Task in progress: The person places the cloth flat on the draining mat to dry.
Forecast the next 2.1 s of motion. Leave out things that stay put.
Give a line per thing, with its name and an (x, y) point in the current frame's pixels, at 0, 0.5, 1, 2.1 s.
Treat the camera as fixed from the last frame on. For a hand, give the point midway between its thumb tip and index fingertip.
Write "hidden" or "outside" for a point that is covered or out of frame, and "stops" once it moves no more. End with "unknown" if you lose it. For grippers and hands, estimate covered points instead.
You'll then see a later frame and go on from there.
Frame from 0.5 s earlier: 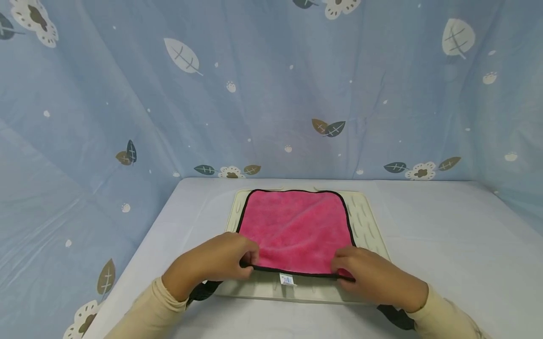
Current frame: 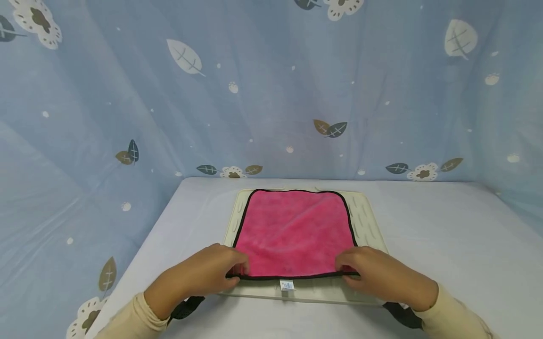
left hand: (237, 283) (235, 287) (235, 293) (238, 299)
right hand: (340, 282) (344, 291) (345, 299) (343, 309)

